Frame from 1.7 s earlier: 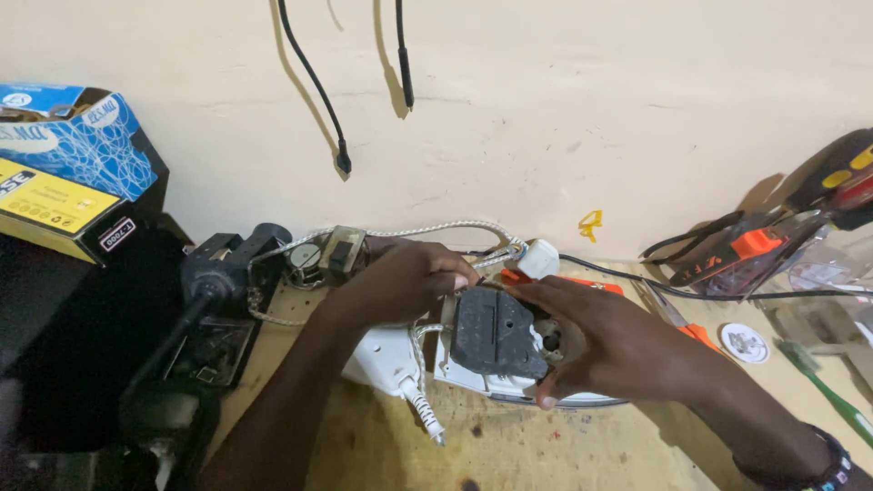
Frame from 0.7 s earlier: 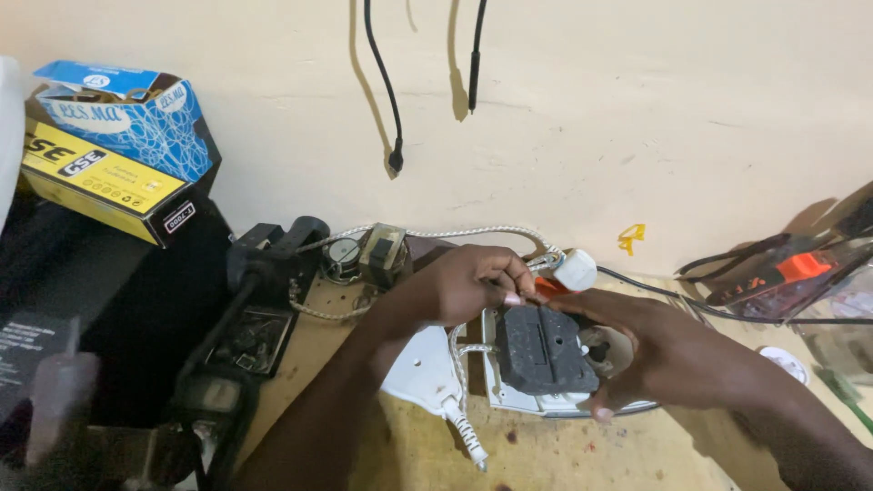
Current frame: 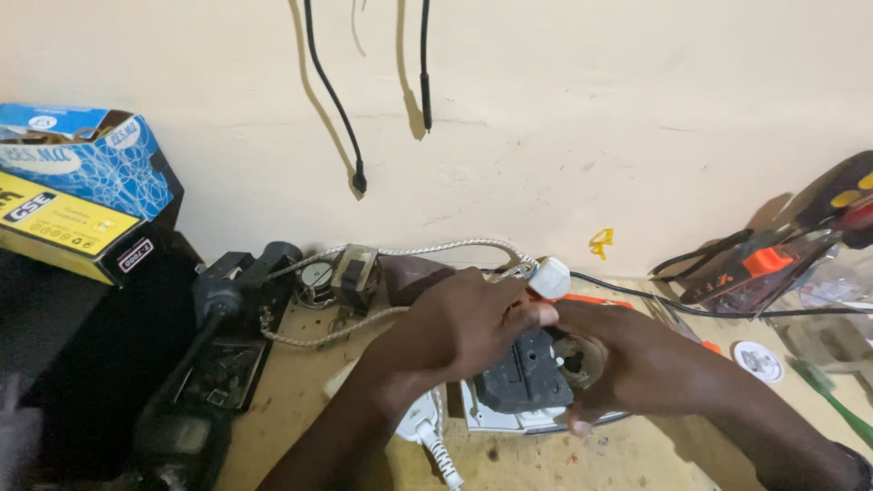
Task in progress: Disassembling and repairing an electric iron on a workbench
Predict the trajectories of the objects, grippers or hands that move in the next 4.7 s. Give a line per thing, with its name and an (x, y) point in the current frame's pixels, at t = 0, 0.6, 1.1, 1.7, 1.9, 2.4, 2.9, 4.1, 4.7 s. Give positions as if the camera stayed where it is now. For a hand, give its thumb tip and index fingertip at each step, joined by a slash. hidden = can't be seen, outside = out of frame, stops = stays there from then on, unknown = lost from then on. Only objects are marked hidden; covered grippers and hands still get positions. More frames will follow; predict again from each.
long silver screw: hidden hidden hidden (548, 333) (552, 333) (556, 336) (548, 337) (536, 351) (535, 354)
white electric iron base: (546, 413) (597, 383) stops
left hand: (552, 309)/(530, 313) (542, 369)/(520, 325) (546, 371)/(523, 311) (553, 359)/(542, 326) (551, 352)/(540, 325) (543, 351)/(523, 326) (542, 346)/(532, 320) (526, 406)/(520, 328) (525, 407)/(520, 332)
right hand: (577, 427)/(525, 323) (604, 403)/(547, 294) (610, 301)/(599, 299) (569, 317)/(555, 330) (568, 326)/(560, 344) (579, 321)/(569, 330) (561, 334)/(555, 328) (560, 341)/(533, 331) (549, 350)/(532, 348)

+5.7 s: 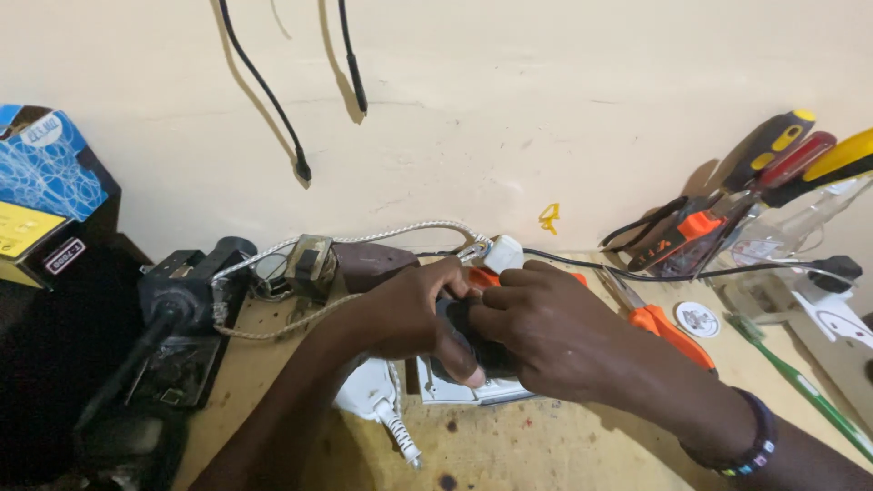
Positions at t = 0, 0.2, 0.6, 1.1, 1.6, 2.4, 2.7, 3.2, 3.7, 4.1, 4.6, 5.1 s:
large yellow and black screwdriver: (832, 164) (832, 164) (849, 150) outside outside (604, 129) (595, 134) (592, 155) (560, 147) hidden (566, 178) (623, 169)
left hand: (468, 381)/(470, 311) (472, 380)/(466, 311) (471, 379)/(465, 312) (472, 381)/(465, 311) (472, 379)/(464, 308) (473, 381)/(472, 311) (475, 380)/(478, 308) (473, 380)/(472, 309) (476, 377)/(469, 304) (488, 375)/(485, 305) (509, 264)/(504, 273) (513, 278)/(531, 290)
right hand: (492, 351)/(499, 341) (528, 275)/(510, 256) outside outside outside (599, 71)/(607, 45) (595, 68)/(604, 44) (552, 91)/(603, 65) (593, 69)/(547, 45) (510, 49)/(526, 76) (535, 99)/(484, 66) (510, 96)/(552, 94)

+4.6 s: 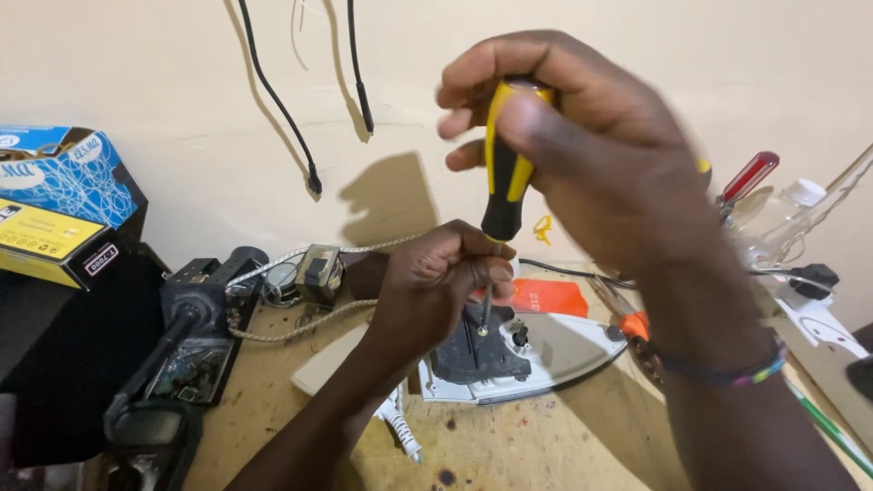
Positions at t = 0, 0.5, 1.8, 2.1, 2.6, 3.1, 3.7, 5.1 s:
long silver screw: (482, 331) (480, 328) (466, 296) hidden hidden hidden hidden (469, 301)
large yellow and black screwdriver: (507, 170) (542, 168) (485, 128) (493, 129) (495, 134) (483, 144) (493, 148) (464, 146)
left hand: (501, 265)/(496, 273) (504, 278)/(521, 289) (480, 238)/(497, 243) (482, 238)/(496, 250) (478, 249)/(494, 262) (485, 252)/(487, 268) (486, 246)/(490, 254) (480, 258)/(490, 269)
right hand: (508, 119)/(469, 92) (492, 116)/(528, 114) (460, 102)/(453, 38) (481, 78)/(470, 40) (484, 95)/(470, 64) (472, 81)/(461, 70) (461, 39)/(481, 89) (423, 74)/(439, 96)

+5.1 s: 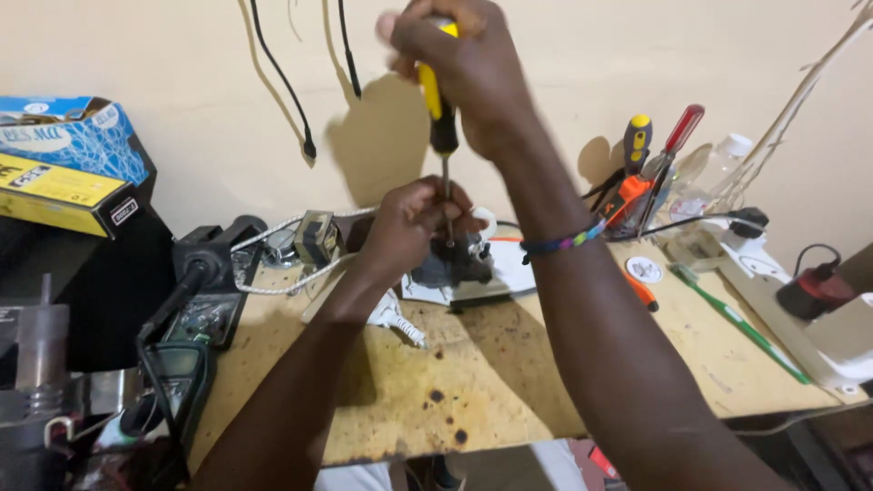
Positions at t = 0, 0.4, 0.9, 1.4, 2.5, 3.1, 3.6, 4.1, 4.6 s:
large yellow and black screwdriver: (438, 98) (447, 101) (456, 96) (447, 88) (469, 101) (468, 96) (471, 94) (483, 88) (532, 77)
left hand: (457, 205)/(466, 212) (463, 200)/(469, 205) (461, 203)/(471, 202) (469, 293)/(453, 231) (473, 292)/(458, 231) (477, 290)/(458, 230) (478, 288)/(461, 232) (478, 290)/(456, 228) (477, 281)/(458, 220)
right hand: (403, 30)/(415, 50) (397, 13)/(414, 40) (420, 2)/(449, 37) (402, 64)/(429, 70) (425, 6)/(447, 39) (417, 32)/(441, 39) (416, 19)/(445, 34) (430, 11)/(464, 25) outside/(534, 15)

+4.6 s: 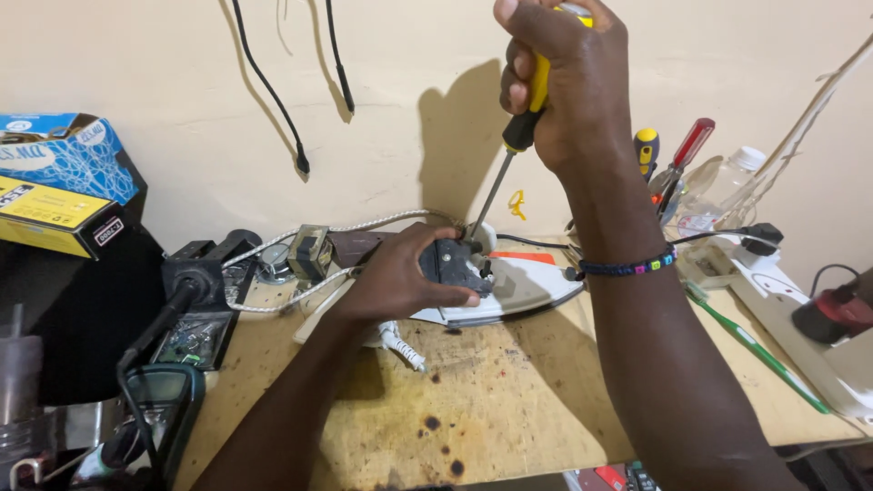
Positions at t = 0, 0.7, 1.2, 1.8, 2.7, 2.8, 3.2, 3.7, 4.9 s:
dark grey notched weight plate: (452, 267) (417, 230) (404, 222) (403, 217) (428, 234) (424, 232) (423, 233) (417, 227) (441, 237)
long silver screw: (446, 258) (424, 238) (408, 224) (408, 221) hidden hidden hidden (424, 230) hidden
large yellow and black screwdriver: (536, 90) (554, 85) (548, 87) (547, 127) (584, 203) (574, 214) (557, 237) (538, 223) (571, 244)
left hand: (479, 301)/(461, 235) (415, 208)/(436, 199) (380, 187)/(429, 198) (376, 185)/(425, 188) (429, 212)/(442, 198) (426, 210)/(440, 198) (418, 205)/(439, 196) (381, 192)/(411, 199) (443, 215)/(433, 224)
right hand: (501, 9)/(538, 25) (532, 3)/(576, 20) (527, 4)/(562, 15) (499, 102)/(523, 86) (555, 220)/(564, 204) (553, 235)/(560, 217) (552, 249)/(550, 234) (518, 231)/(511, 215) (468, 221)/(460, 206)

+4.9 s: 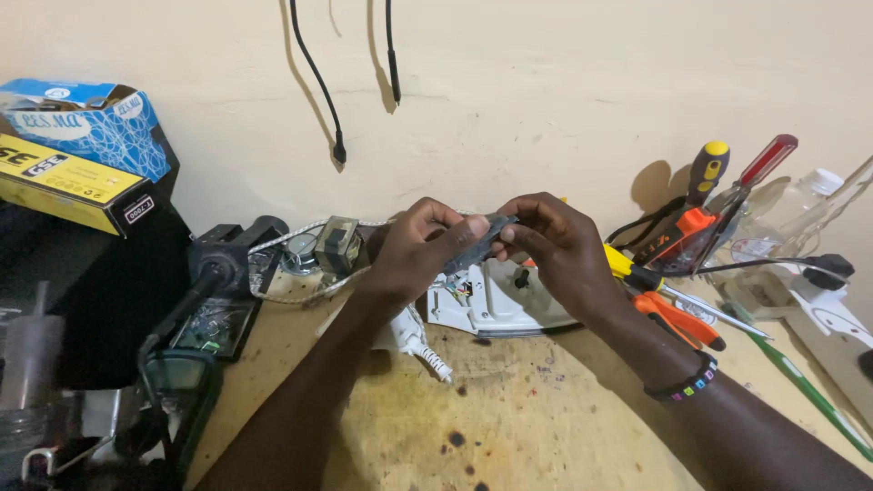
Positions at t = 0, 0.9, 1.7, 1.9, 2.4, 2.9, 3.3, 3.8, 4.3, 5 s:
dark grey notched weight plate: (477, 245) (463, 225) (460, 215) (468, 220) (461, 236) (471, 272) (481, 284) (476, 290) stops
long silver screw: hidden hidden (438, 207) (447, 211) (458, 239) (468, 263) (474, 276) (482, 281) stops
white electric iron base: (511, 297) (491, 295) (503, 294) (504, 295) (500, 300) (508, 320) (515, 313) (517, 314) (519, 313) (520, 321)
left hand: (485, 223)/(469, 231) (466, 217)/(443, 214) (461, 212)/(437, 202) (459, 216)/(437, 207) (460, 206)/(450, 220) (496, 316)/(466, 241) (503, 328)/(476, 252) (476, 353)/(469, 256) (462, 322)/(467, 247) (461, 286)/(462, 254)
right hand: (506, 230)/(499, 214) (499, 343)/(498, 262) (488, 342)/(490, 254) (490, 344)/(486, 256) (490, 346)/(481, 257) (510, 317)/(493, 247) (516, 334)/(490, 257) (516, 335)/(491, 260) (517, 341)/(490, 264) (510, 330)/(489, 260)

